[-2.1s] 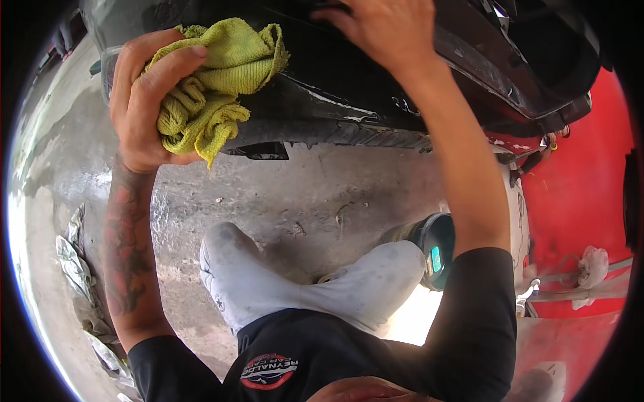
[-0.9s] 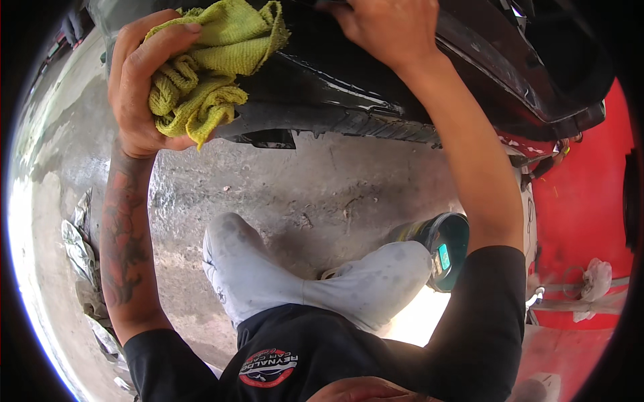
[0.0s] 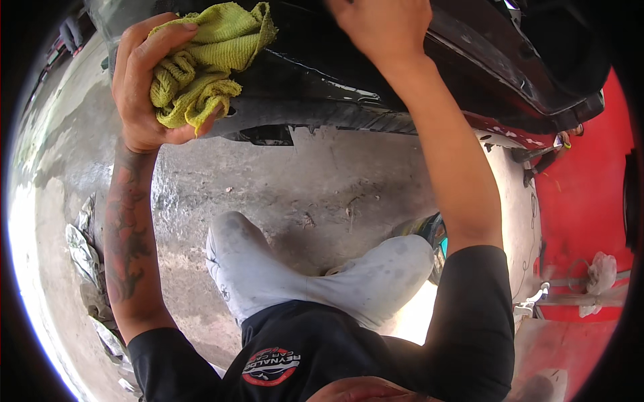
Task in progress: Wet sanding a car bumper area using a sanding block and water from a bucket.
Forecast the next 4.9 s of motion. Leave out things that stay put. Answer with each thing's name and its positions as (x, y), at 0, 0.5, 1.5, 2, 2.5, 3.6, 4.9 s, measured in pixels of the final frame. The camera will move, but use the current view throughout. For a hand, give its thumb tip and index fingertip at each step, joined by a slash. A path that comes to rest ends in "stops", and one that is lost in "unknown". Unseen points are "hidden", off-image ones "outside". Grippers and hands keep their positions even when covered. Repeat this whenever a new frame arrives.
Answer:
yellow sanding block wrapped in dark sandpaper: hidden hidden hidden (339, 11) (357, 15) outside hidden
left hand: (217, 97)/(184, 21) (209, 95)/(175, 23) (212, 103)/(174, 24) (213, 112)/(170, 31) (214, 102)/(176, 26) (225, 105)/(193, 28) (226, 101)/(197, 26)
right hand: outside outside outside (341, 11)/(356, 3) (362, 13)/(378, 11) outside outside

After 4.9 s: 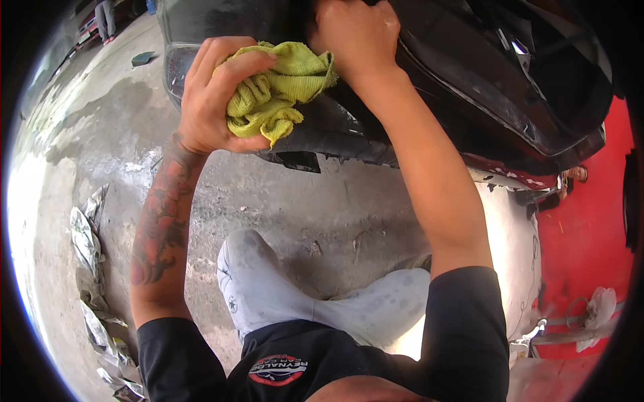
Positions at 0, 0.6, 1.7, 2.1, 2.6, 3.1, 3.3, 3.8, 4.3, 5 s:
yellow sanding block wrapped in dark sandpaper: hidden hidden hidden hidden hidden hidden (321, 11) (379, 19) (361, 17) (335, 15)
right hand: (321, 10)/(330, 0) outside outside outside outside outside (330, 1)/outside (375, 9)/(397, 9) (356, 1)/(375, 1) (334, 16)/(352, 9)

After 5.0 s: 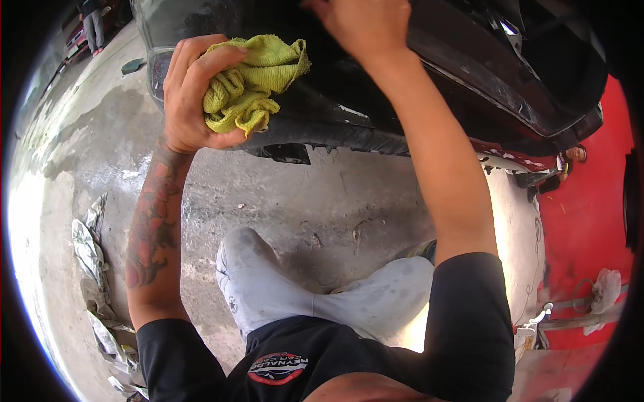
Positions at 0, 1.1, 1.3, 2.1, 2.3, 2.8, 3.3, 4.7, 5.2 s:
yellow-green microfiber cloth: (252, 81) (319, 15) (339, 34) (461, 115) (442, 107) (313, 62) (322, 74) (330, 53) (326, 54)
yellow sanding block wrapped in dark sandpaper: (314, 5) (475, 260) (457, 279) (442, 279) (439, 278) (430, 278) (428, 267) (360, 67) (421, 81)
left hand: (259, 114)/(242, 49) (305, 28)/outside (340, 42)/(351, 26) (461, 120)/(463, 109) (443, 115)/(444, 101) (315, 68)/(323, 55) (328, 72)/(334, 54) (346, 53)/(337, 35) (341, 58)/(338, 35)
right hand: (314, 6)/outside (472, 265)/(485, 258) (456, 283)/(465, 272) (421, 261)/(426, 252) (417, 260)/(430, 249) (428, 277)/(434, 272) (432, 267)/(434, 263) (374, 84)/(367, 64) (435, 97)/(426, 74)

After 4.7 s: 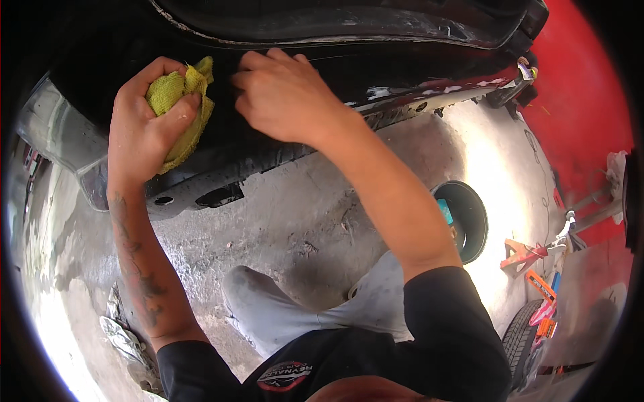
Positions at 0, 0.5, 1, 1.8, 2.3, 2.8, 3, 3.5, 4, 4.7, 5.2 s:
yellow-green microfiber cloth: (181, 106) (171, 114) (170, 115) (173, 110) (172, 114) (172, 116) (176, 111) (174, 113) (178, 109) (243, 87) (270, 60)
yellow sanding block wrapped in dark sandpaper: (240, 84) (308, 62) (310, 55) (301, 60) (266, 61) (306, 60) (261, 65) (220, 86) (461, 123) (397, 150) (397, 153)
left hand: (191, 98)/(182, 82) (185, 109)/(176, 85) (182, 112)/(178, 88) (183, 115)/(175, 82) (177, 116)/(170, 85) (174, 115)/(168, 86) (175, 113)/(169, 85) (182, 107)/(177, 82) (186, 103)/(183, 84) (246, 101)/(259, 58) (415, 337)/(482, 224)
right hand: (259, 94)/(247, 76) (332, 70)/(309, 52) (337, 58)/(306, 45) (329, 59)/(288, 55) (306, 59)/(262, 53) (327, 61)/(283, 51) (300, 61)/(260, 55) (271, 67)/(227, 75) (453, 117)/(454, 116) (400, 161)/(400, 158) (401, 165)/(401, 165)

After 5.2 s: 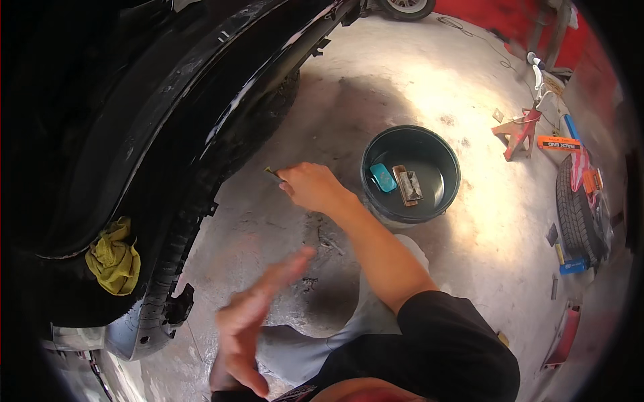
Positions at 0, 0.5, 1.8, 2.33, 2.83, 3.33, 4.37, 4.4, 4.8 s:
yellow sanding block wrapped in dark sandpaper: (274, 175) (272, 175) (247, 191) (277, 182) (298, 160) (332, 144) (249, 64) (257, 56) (256, 67)
left hand: (261, 399)/(260, 271) (199, 384)/(337, 344) unknown
right hand: (285, 182)/(287, 180) (283, 185)/(285, 182) (261, 197)/(259, 189) (288, 195)/(287, 187) (301, 175)/(304, 169) (342, 155)/(338, 147) (259, 77)/(235, 72) (269, 58)/(250, 50) (282, 68)/(248, 56)

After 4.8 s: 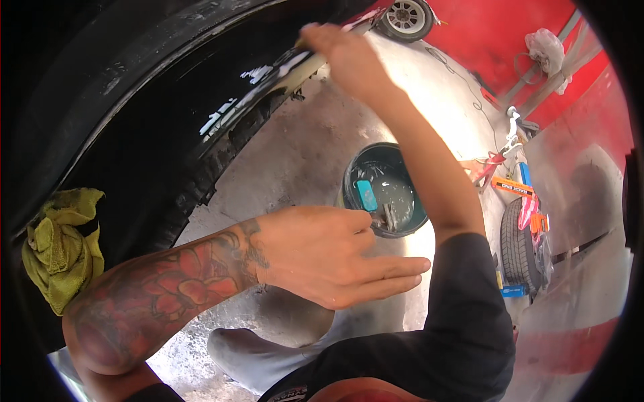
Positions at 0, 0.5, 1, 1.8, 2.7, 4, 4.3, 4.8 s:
yellow-green microfiber cloth: (62, 247) (62, 247) (62, 247) (62, 247) (62, 247) (73, 267) (71, 278) (75, 270)
yellow sanding block wrapped in dark sandpaper: (306, 42) (242, 83) (296, 40) (233, 73) (125, 166) (370, 103) (199, 84) (237, 46)
left hand: (362, 277)/(405, 266) (365, 257)/(416, 248) (379, 253)/(439, 242) (365, 246)/(422, 232) (330, 288)/(343, 271) (74, 272)/(43, 233) (81, 283)/(46, 250) (80, 274)/(45, 236)
right hand: (333, 56)/(303, 27) (276, 88)/(246, 69) (315, 55)/(293, 30) (260, 76)/(230, 64) (150, 175)/(133, 163) (374, 112)/(371, 92) (226, 87)/(198, 82) (249, 51)/(223, 46)

